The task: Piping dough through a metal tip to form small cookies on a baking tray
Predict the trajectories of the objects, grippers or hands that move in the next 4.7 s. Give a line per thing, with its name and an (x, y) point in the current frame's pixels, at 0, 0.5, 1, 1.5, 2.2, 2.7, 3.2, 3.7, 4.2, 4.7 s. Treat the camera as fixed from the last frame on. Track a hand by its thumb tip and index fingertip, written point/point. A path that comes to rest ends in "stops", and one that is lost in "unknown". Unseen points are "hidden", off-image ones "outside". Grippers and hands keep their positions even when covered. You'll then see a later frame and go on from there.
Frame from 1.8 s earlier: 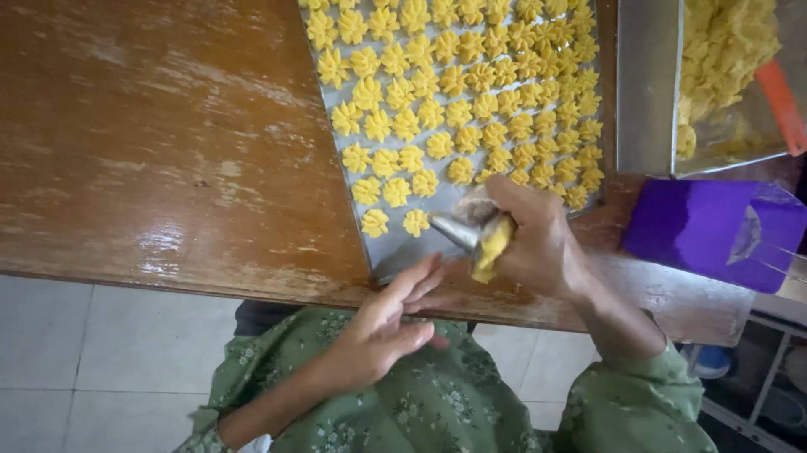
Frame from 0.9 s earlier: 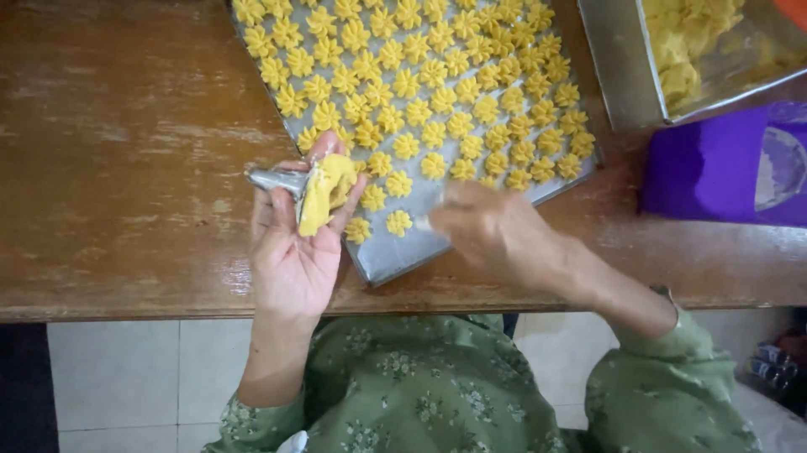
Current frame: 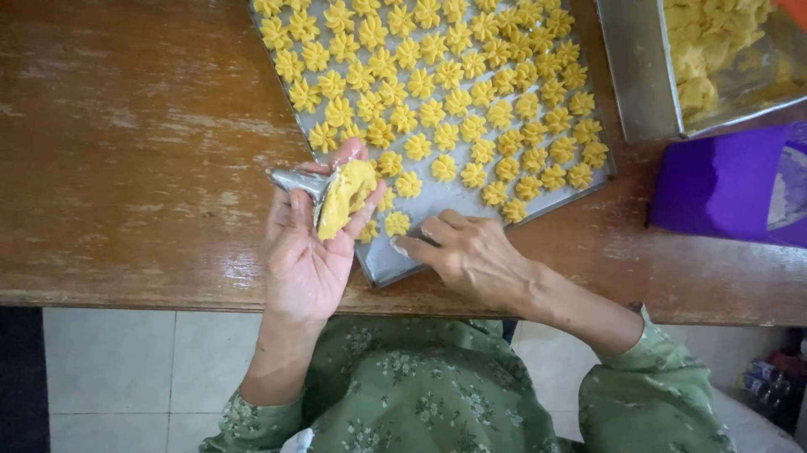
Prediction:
metal piping tip filled with yellow dough: (327, 193) (397, 186) (408, 178) (470, 197) (463, 229) (453, 226) (453, 224) (456, 222) (466, 206) (370, 137)
left hand: (301, 196)/(321, 174) (380, 187)/(395, 166) (383, 164)/(410, 153) (432, 231)/(448, 168) (434, 325)/(450, 239) (431, 324)/(438, 228) (436, 326)/(439, 233) (446, 328)/(441, 231) (441, 266)/(451, 202) (338, 139)/(359, 116)
right hand: (434, 238)/(403, 238) (382, 235)/(399, 156) (436, 233)/(400, 217) (478, 227)/(471, 187) (490, 225)/(476, 234) (462, 211)/(437, 224) (474, 214)/(470, 228) (459, 213)/(436, 220) (456, 214)/(466, 193) (429, 138)/(373, 115)

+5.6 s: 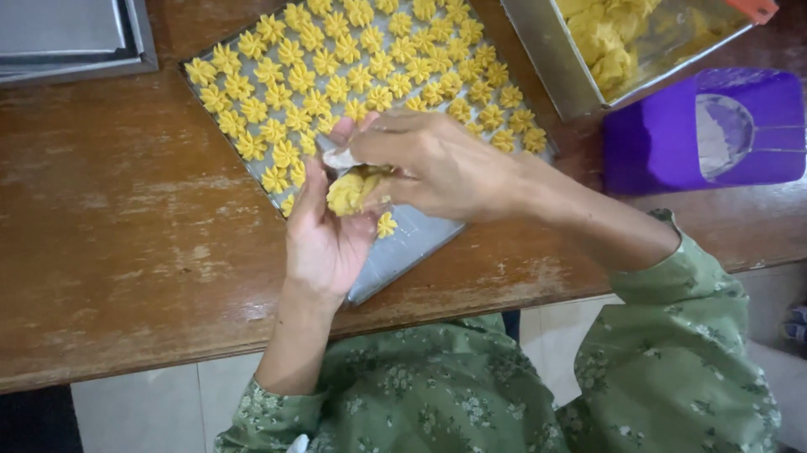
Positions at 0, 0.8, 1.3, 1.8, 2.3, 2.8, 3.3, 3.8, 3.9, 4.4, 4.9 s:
metal piping tip filled with yellow dough: (349, 186) (414, 277) (393, 288) (391, 290) (386, 290) (407, 262) (321, 219) (346, 195) (333, 188) (331, 185) (348, 194)
left hand: (310, 161)/(348, 120) (409, 363)/(404, 288) (399, 377)/(386, 292) (398, 380)/(380, 294) (402, 379)/(388, 299) (395, 369)/(394, 293) (302, 214)/(315, 198) (333, 192)/(342, 177) (317, 185)/(325, 170) (296, 179)/(325, 160) (328, 181)/(350, 141)
right hand: (360, 198)/(365, 177) (429, 266)/(397, 272) (416, 261)/(396, 284) (381, 281)/(401, 289) (381, 272)/(394, 285) (386, 266)/(381, 242) (345, 185)/(326, 196) (367, 178)/(350, 170) (360, 188)/(332, 166) (340, 191)/(334, 166) (352, 236)/(337, 163)

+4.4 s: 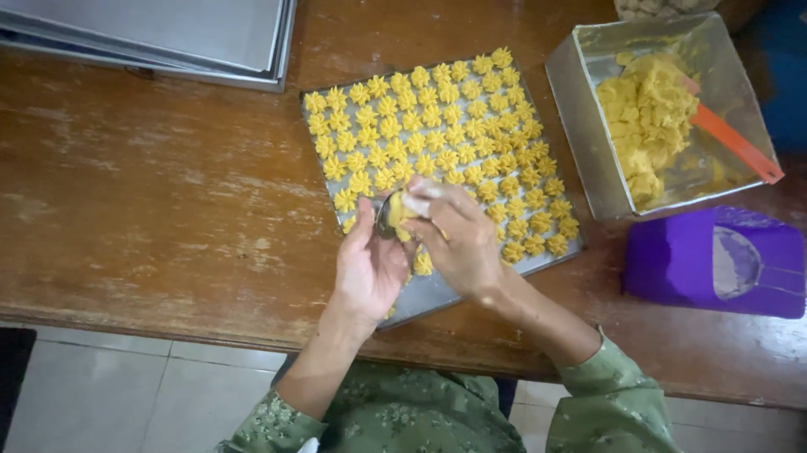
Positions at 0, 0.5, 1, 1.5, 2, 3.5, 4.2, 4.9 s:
metal piping tip filled with yellow dough: (395, 214) (411, 224) (450, 309) (446, 312) (444, 313) (417, 224) (324, 222) (272, 313)
baking tray of piped cookies: (440, 180) (440, 180) (440, 180) (440, 180) (440, 180) (440, 180) (428, 191) (388, 199)
left hand: (365, 202)/(394, 193) (399, 208)/(420, 183) (417, 389)/(432, 308) (417, 399)/(428, 309) (420, 406)/(429, 311) (412, 203)/(413, 199) (304, 208)/(326, 197) (257, 297)/(280, 287)
right hand: (402, 220)/(405, 198) (405, 259)/(412, 196) (461, 316)/(429, 291) (471, 302)/(466, 311) (464, 308)/(462, 316) (441, 238)/(425, 200) (528, 145)/(547, 111) (519, 135)/(534, 99)

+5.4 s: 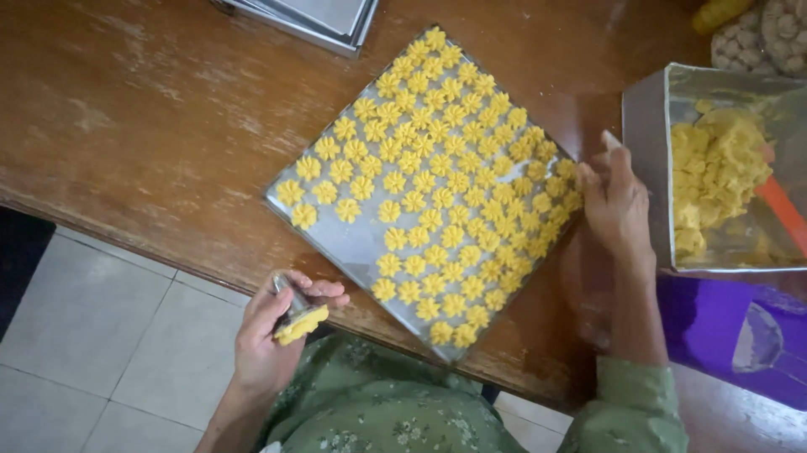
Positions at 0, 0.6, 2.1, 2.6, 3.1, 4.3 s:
metal piping tip filled with yellow dough: (296, 316) (319, 324) (379, 211) (362, 206) (372, 229) (313, 218)
left hand: (286, 289)/(310, 287) (303, 309)/(319, 296) (369, 258)/(359, 207) (343, 253)/(341, 214) (365, 247)/(356, 228) (303, 239)/(303, 224)
right hand: (586, 170)/(606, 136) (581, 172)/(592, 135) (380, 223)/(370, 214) (369, 207)/(341, 199) (386, 228)/(345, 211) (323, 226)/(313, 224)

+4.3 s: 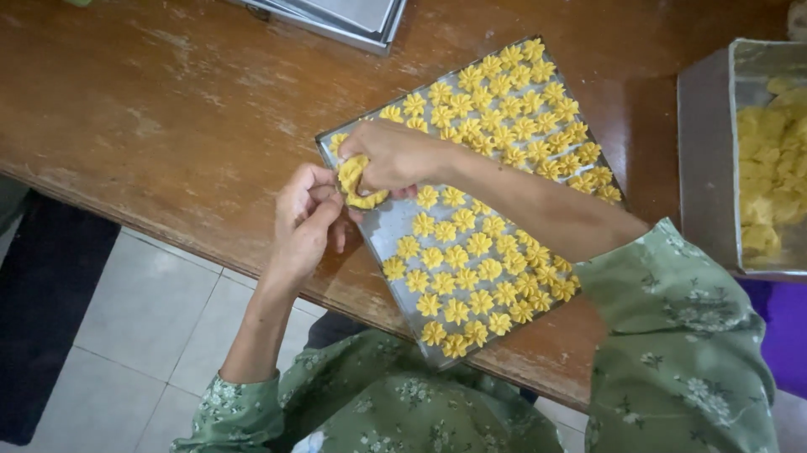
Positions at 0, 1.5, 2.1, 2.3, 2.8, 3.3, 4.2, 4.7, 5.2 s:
metal piping tip filled with yellow dough: (358, 181) (352, 183) (414, 150) (415, 157) (473, 157) (412, 174) (410, 168) (397, 158) (393, 153)
left hand: (341, 196)/(347, 183) (343, 196)/(344, 183) (366, 236)/(352, 175) (366, 236)/(355, 171) (359, 226)/(347, 167) (386, 158)/(389, 128) (390, 146)/(400, 139) (365, 136)/(385, 125) (368, 132)/(385, 97)
right hand: (364, 192)/(355, 187) (364, 184)/(338, 178) (419, 157)/(413, 159) (426, 170)/(385, 156) (487, 160)/(445, 138) (415, 170)/(394, 155) (419, 186)/(403, 145) (418, 174)/(394, 157) (417, 153)/(396, 127)

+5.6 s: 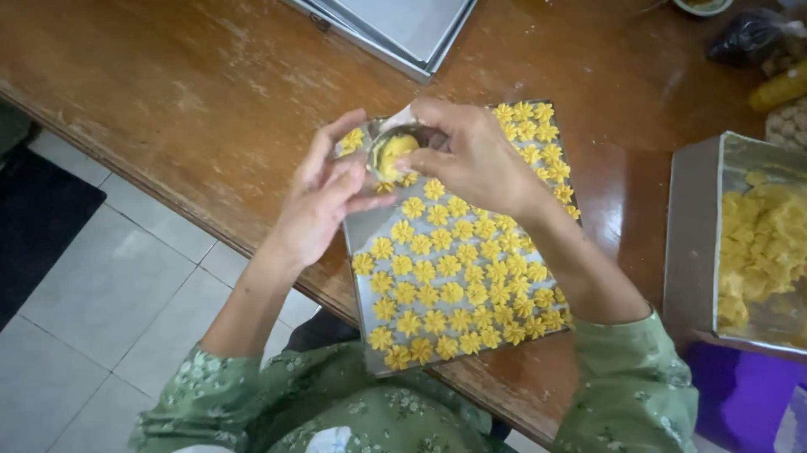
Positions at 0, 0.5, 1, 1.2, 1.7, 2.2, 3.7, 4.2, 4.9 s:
metal piping tip filled with yellow dough: (397, 152) (363, 192) (356, 195) (355, 195) (352, 198) (352, 199) (371, 193) stops
left hand: (366, 161)/(368, 116) (342, 196)/(350, 174) (341, 199)/(344, 166) (340, 203)/(340, 166) (338, 206)/(332, 154) (339, 208)/(333, 154) (323, 226)/(353, 212) (320, 226)/(351, 213) (325, 231)/(357, 221)
right hand: (391, 164)/(399, 148) (364, 194)/(355, 168) (361, 196)/(341, 186) (363, 202)/(343, 190) (367, 197)/(339, 203) (362, 202)/(337, 205) (388, 195)/(353, 189) (395, 191)/(359, 185) (395, 191)/(352, 177)

